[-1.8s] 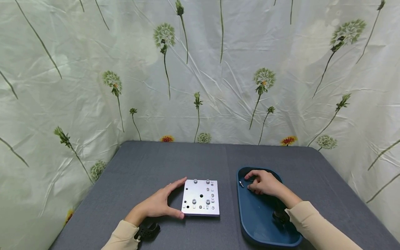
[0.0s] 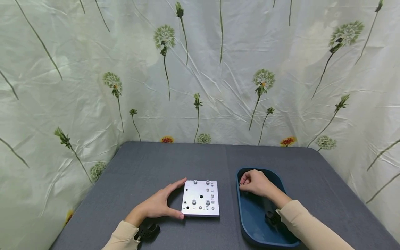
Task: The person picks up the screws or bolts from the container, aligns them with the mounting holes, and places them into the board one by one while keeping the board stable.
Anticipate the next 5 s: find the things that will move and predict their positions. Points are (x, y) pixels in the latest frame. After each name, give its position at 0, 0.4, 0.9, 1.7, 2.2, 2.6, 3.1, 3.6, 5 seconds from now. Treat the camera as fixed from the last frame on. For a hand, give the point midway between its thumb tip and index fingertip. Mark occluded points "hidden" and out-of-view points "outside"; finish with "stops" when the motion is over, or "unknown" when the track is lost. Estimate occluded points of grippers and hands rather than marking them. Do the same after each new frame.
small silver screw: hidden hidden (244, 177) (232, 173) (221, 175) (214, 179) (207, 186) (202, 191) hidden
right hand: (240, 189) (244, 186) (243, 179) (230, 177) (220, 179) (213, 183) (205, 189) (201, 193) unknown

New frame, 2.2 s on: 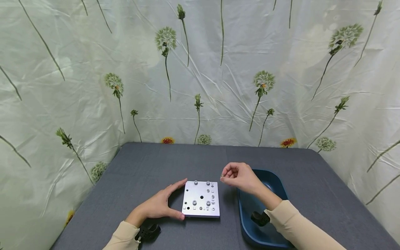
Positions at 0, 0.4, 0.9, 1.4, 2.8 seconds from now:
small silver screw: (222, 176) (215, 179) (207, 186) (202, 192) hidden
right hand: (221, 180) (214, 183) (206, 190) (201, 194) unknown

